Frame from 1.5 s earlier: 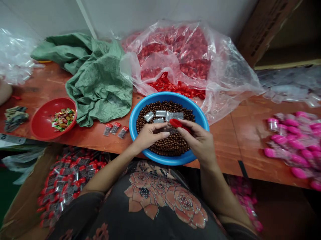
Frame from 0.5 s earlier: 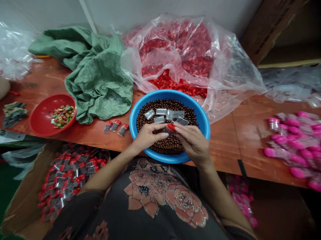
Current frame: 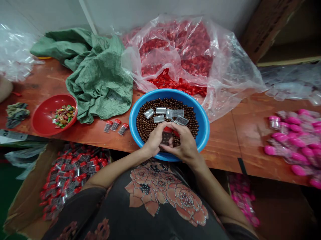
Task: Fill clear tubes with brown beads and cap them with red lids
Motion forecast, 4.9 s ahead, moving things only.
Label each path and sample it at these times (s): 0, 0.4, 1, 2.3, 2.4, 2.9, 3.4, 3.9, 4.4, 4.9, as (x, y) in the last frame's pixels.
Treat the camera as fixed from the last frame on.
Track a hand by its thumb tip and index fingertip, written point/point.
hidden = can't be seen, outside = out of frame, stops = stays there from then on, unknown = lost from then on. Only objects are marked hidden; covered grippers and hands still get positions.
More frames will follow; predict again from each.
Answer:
clear plastic tube: (167, 137) (165, 138) (166, 136) hidden hidden (106, 134) stops
red lid: (168, 129) (168, 133) (170, 130) hidden hidden (108, 130) stops
clear plastic tube: (176, 123) (176, 123) (176, 123) (176, 123) (176, 123) (176, 125) (178, 135) (185, 132) (179, 131) (173, 129)
red lid: hidden hidden hidden hidden hidden hidden hidden (207, 108) (226, 113) (176, 122)
left hand: (165, 121)/(177, 125) (167, 125)/(176, 125) (165, 126)/(169, 121) (102, 126)/(102, 128) (103, 120)/(102, 120) (172, 127)/(175, 125) (179, 136)/(178, 134) (183, 138)/(182, 131) (175, 137)/(180, 132) (171, 135)/(173, 129)
right hand: (161, 143)/(170, 122) (168, 147)/(169, 126) (161, 142)/(168, 122) (207, 107)/(207, 104) (201, 104)/(200, 103) (195, 99)/(193, 98) unknown

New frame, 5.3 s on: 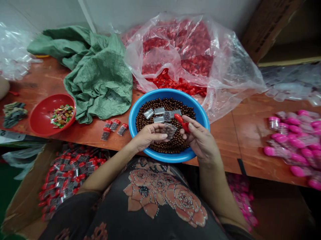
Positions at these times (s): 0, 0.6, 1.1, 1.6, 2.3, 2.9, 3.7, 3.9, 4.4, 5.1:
clear plastic tube: (170, 131) (168, 131) (168, 132) (168, 134) (169, 135) (159, 141) hidden hidden hidden hidden
red lid: (182, 123) (172, 123) (170, 126) (168, 126) (170, 126) (161, 133) hidden hidden hidden hidden
clear plastic tube: (183, 121) (183, 121) (183, 121) (183, 121) (183, 121) (183, 121) (183, 121) (183, 121) (183, 121) (171, 128)
left hand: (169, 137)/(170, 129) (169, 138)/(172, 129) (168, 141)/(173, 134) (167, 140)/(173, 131) (165, 127)/(170, 127) (162, 126)/(170, 131) (123, 124)/(124, 125) (128, 131)/(124, 125) (87, 152)/(81, 146) (176, 130)/(174, 123)
right hand: (187, 123)/(182, 117) (173, 134)/(173, 119) (176, 132)/(172, 124) (175, 134)/(171, 125) (165, 138)/(171, 122) (159, 146)/(166, 126) (148, 150)/(149, 131) (147, 150)/(144, 134) (174, 137)/(182, 120) (191, 95)/(190, 90)

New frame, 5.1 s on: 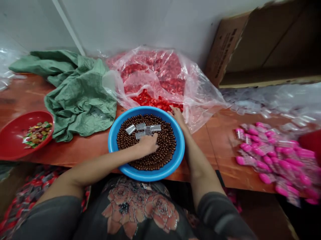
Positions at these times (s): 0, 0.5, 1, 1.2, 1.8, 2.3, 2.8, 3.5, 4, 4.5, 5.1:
clear plastic tube: (146, 146) (144, 147) (159, 142) (160, 142) (156, 143) (150, 145) (152, 145) (146, 145) (147, 149) (146, 148) (143, 157)
red lid: hidden (184, 116) (196, 143) (192, 146) (187, 138) (164, 138) (156, 138) (158, 140) (147, 142) (144, 143) (142, 151)
left hand: (157, 145)/(155, 138) (147, 149)/(148, 143) (159, 147)/(160, 143) (161, 146)/(163, 142) (153, 146)/(154, 140) (148, 151)/(149, 141) (147, 151)/(150, 141) (146, 152)/(150, 142) (146, 155)/(152, 146) (144, 150)/(149, 141) (142, 141)/(151, 138)
right hand: (170, 111)/(170, 107) (178, 115)/(180, 114) (202, 137)/(206, 136) (202, 144)/(204, 146) (189, 146)/(189, 136) (163, 143)/(162, 138) (158, 144)/(157, 133) (163, 140)/(159, 136) (150, 146)/(147, 138) (144, 154)/(143, 137) (138, 163)/(137, 147)

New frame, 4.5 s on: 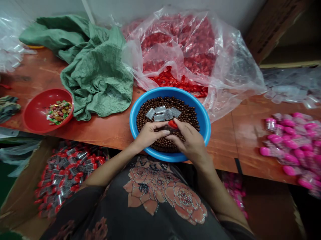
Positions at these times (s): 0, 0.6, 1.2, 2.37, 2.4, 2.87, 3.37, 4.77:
clear plastic tube: (170, 131) (166, 139) hidden (164, 141) (162, 140) (139, 133) (117, 126) (117, 126)
red lid: (173, 124) (168, 133) (173, 132) (166, 134) (165, 132) (116, 119) stops
clear plastic tube: (159, 118) (159, 118) (159, 118) (159, 118) (159, 118) (159, 118) (161, 119) (187, 131)
left hand: (171, 132)/(175, 123) (168, 123)/(175, 121) (173, 127)/(176, 121) (166, 122)/(170, 123) (163, 121)/(167, 122) (120, 117)/(119, 116) (161, 121)/(161, 119) (182, 134)/(186, 130)
right hand: (169, 136)/(173, 118) (162, 144)/(166, 127) (164, 145)/(173, 124) (160, 145)/(166, 126) (160, 145)/(167, 125) (206, 113)/(202, 115) unknown

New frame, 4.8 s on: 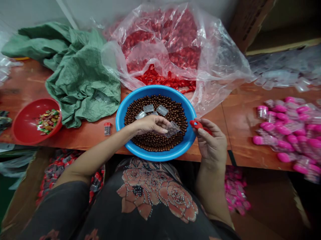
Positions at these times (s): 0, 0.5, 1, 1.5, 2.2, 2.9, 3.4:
clear plastic tube: (172, 129) (171, 129) (166, 127) (156, 134) (142, 134) (148, 136) hidden
red lid: (196, 124) (184, 122) (170, 121) (158, 125) (148, 124) (153, 129) (152, 120)
left hand: (167, 133)/(171, 128) (165, 134)/(170, 126) (165, 130)/(169, 123) (155, 116)/(167, 118) (137, 113)/(154, 116) (149, 118)/(157, 114) (151, 117)/(156, 112)
right hand: (196, 128)/(202, 121) (187, 125)/(188, 118) (168, 134)/(170, 120) (152, 139)/(154, 122) (169, 127)/(166, 126) (161, 129)/(159, 119) (148, 138)/(153, 118)

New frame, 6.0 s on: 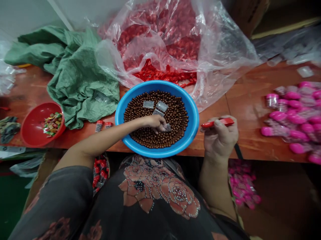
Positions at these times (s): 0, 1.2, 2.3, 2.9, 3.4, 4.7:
clear plastic tube: (167, 127) (172, 116) (156, 120) (156, 124) (155, 125) (154, 127)
red lid: (215, 123) (195, 115) (159, 114) (155, 115) (154, 117) (153, 117)
left hand: (165, 131)/(166, 129) (170, 125)/(171, 117) (159, 126)/(162, 119) (157, 129)/(160, 122) (154, 131)/(157, 123) (151, 127)/(151, 123)
right hand: (213, 122)/(222, 118) (198, 118)/(198, 110) (161, 119)/(158, 107) (160, 125)/(155, 110) (160, 126)/(154, 112) (148, 134)/(151, 113)

